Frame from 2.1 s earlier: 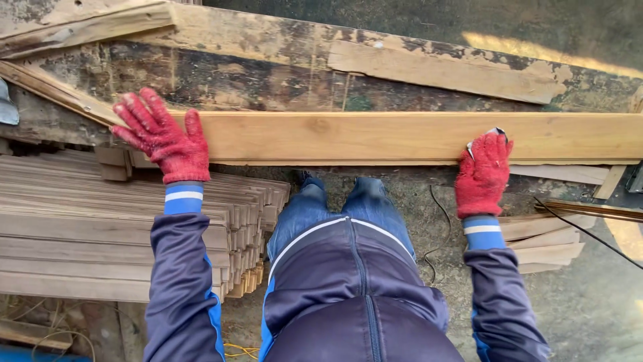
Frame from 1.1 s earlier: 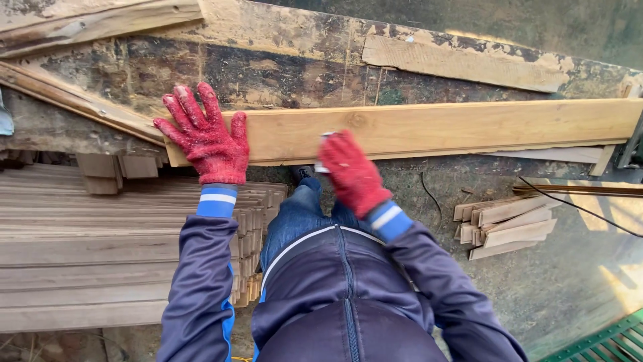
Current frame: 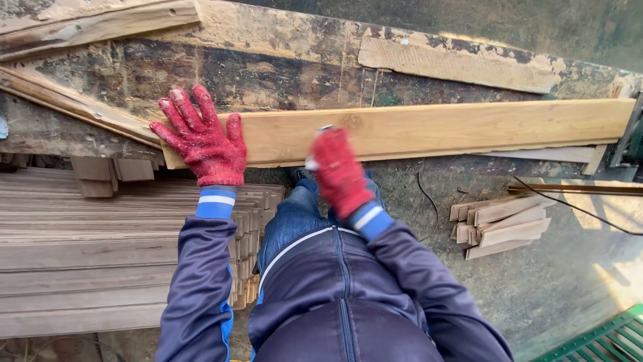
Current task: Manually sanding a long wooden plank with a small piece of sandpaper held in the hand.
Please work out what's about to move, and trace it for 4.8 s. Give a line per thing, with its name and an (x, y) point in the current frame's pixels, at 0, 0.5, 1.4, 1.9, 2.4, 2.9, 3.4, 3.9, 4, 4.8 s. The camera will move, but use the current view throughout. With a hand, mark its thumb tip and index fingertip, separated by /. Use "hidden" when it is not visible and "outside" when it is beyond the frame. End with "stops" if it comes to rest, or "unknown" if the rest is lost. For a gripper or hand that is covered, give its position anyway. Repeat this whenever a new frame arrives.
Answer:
small grey piece of sandpaper: (320, 148) (329, 153) (467, 147) (507, 143) (541, 132) (590, 128) (581, 128) (616, 113) (562, 115) (602, 128)
left hand: (239, 117)/(198, 88) (239, 116)/(198, 88) (250, 119)/(217, 91) (430, 110)/(426, 75) (439, 110)/(427, 76) (437, 110)/(425, 77) (436, 111)/(428, 78) stops
right hand: (321, 160)/(321, 140) (322, 167)/(322, 150) (459, 151)/(458, 143) (500, 153)/(507, 134) (535, 138)/(549, 120) (574, 136)/(585, 124) (567, 137)/(574, 126) (594, 114)/(617, 102) (550, 126)/(572, 108) (591, 135)/(603, 117)

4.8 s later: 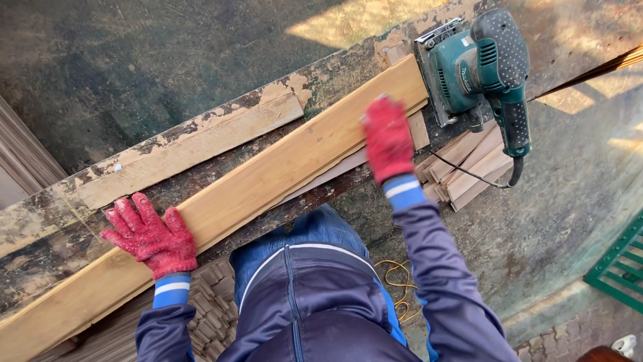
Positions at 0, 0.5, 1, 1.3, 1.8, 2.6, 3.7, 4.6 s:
small grey piece of sandpaper: (375, 113) (414, 101) (417, 100) (312, 174) (254, 198) (254, 197) (242, 207) (302, 163)
right hand: (373, 122)/(364, 104) (399, 110)/(402, 101) (403, 107)/(406, 100) (314, 179)/(310, 161) (262, 203)/(248, 194) (268, 201)/(239, 200) (253, 212)/(237, 206) (298, 181)/(300, 151)

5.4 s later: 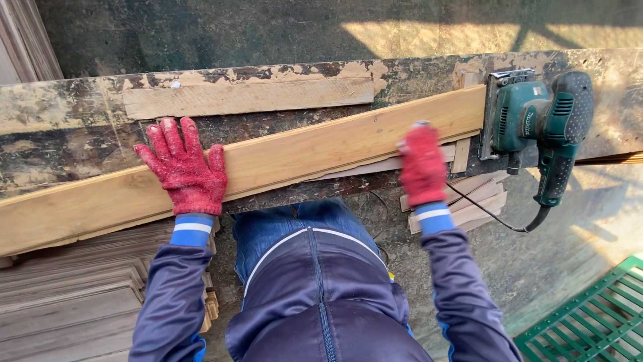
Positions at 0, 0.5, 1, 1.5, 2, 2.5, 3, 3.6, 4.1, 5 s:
small grey piece of sandpaper: (413, 140) (356, 190) (284, 235) (358, 173) (357, 142) hidden hidden (344, 162) (388, 141) (330, 155)
left hand: (221, 147)/(187, 120) (248, 168)/(256, 158) (265, 225)/(270, 224) (321, 182)/(324, 187) (206, 147)/(169, 162) (208, 141)/(171, 150) (206, 141)/(174, 148) (204, 141)/(170, 147) (203, 141)/(170, 145) (207, 139)/(174, 138)
right hand: (401, 143)/(399, 129) (385, 184)/(362, 170) (332, 196)/(299, 221) (345, 151)/(345, 142) (340, 139)/(346, 117) (294, 159)/(314, 156) (302, 150)/(327, 150) (315, 140)/(333, 138) (365, 115)/(373, 108) (309, 130)/(313, 124)

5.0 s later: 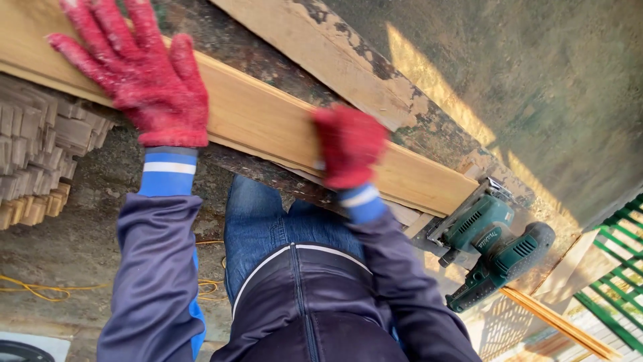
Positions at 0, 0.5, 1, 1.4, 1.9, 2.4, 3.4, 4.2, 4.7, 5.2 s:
small grey piece of sandpaper: (323, 161) (449, 200) (431, 193) (306, 129) (372, 187) (296, 157) (41, 53) (61, 66) (73, 74) (21, 59)
left hand: (186, 28)/outside (166, 32)/(134, 4) (175, 23)/outside (181, 30)/outside (178, 30)/outside outside outside outside outside outside
right hand: (321, 117)/(329, 115) (468, 163)/(475, 166) (443, 156)/(454, 153) (216, 82)/(229, 67) (382, 142)/(394, 135) (92, 34)/(81, 4) outside/(85, 0) outside outside outside

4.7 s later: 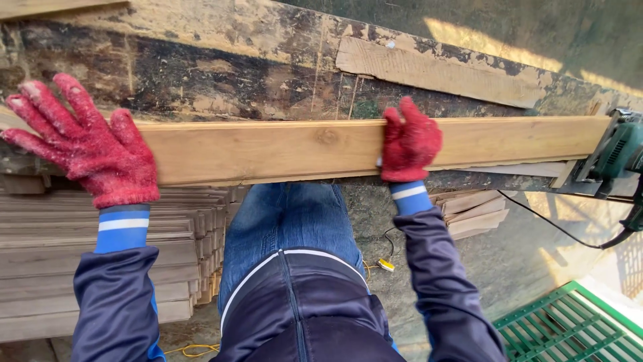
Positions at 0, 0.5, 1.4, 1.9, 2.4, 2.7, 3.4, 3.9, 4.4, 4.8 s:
small grey piece of sandpaper: (383, 161) (365, 164) (398, 135) (440, 155) (398, 158) (428, 157) (317, 167) (210, 177) (163, 165) (197, 164)
left hand: (122, 104)/(67, 76) (119, 107)/(61, 81) (128, 108)/(69, 79) (114, 143)/(100, 123) unknown
right hand: (387, 109)/(398, 107) (367, 114)/(378, 111) (433, 88)/(428, 82) (446, 105)/(454, 102) (334, 137)/(341, 118) (447, 104)/(460, 109) (194, 150)/(197, 127) (143, 168)/(132, 148) (80, 154)/(60, 131) (193, 145)/(186, 130)

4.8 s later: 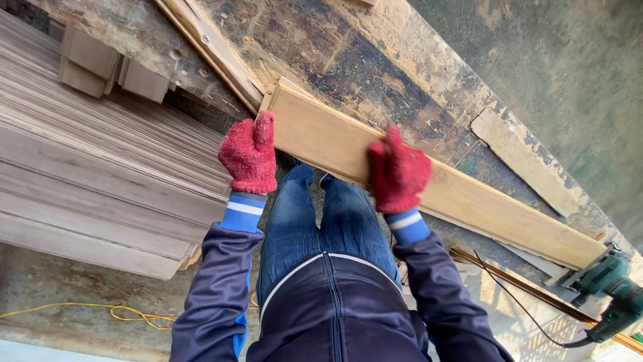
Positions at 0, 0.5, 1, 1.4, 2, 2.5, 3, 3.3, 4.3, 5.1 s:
small grey piece of sandpaper: (370, 159) (390, 170) (407, 180) (486, 229) (513, 238) (547, 253) (574, 265) (590, 272) (584, 258) (606, 269)
left hand: (269, 114)/(262, 144) (262, 113)/(263, 130) (270, 120)/(267, 126) (268, 119)/(262, 124) (241, 108)/(213, 128) (510, 195)/(522, 173) (515, 199)/(526, 177) (514, 199)/(524, 177) (507, 199)/(521, 175) (503, 196)/(523, 176)
right hand: (370, 142)/(378, 129) (389, 142)/(409, 128) (359, 141)/(380, 118) (505, 190)/(514, 194) (532, 201)/(538, 202) (534, 226)/(555, 215) (604, 238)/(591, 247) (607, 245)/(604, 244) (574, 224)/(582, 222) (619, 241)/(619, 246)

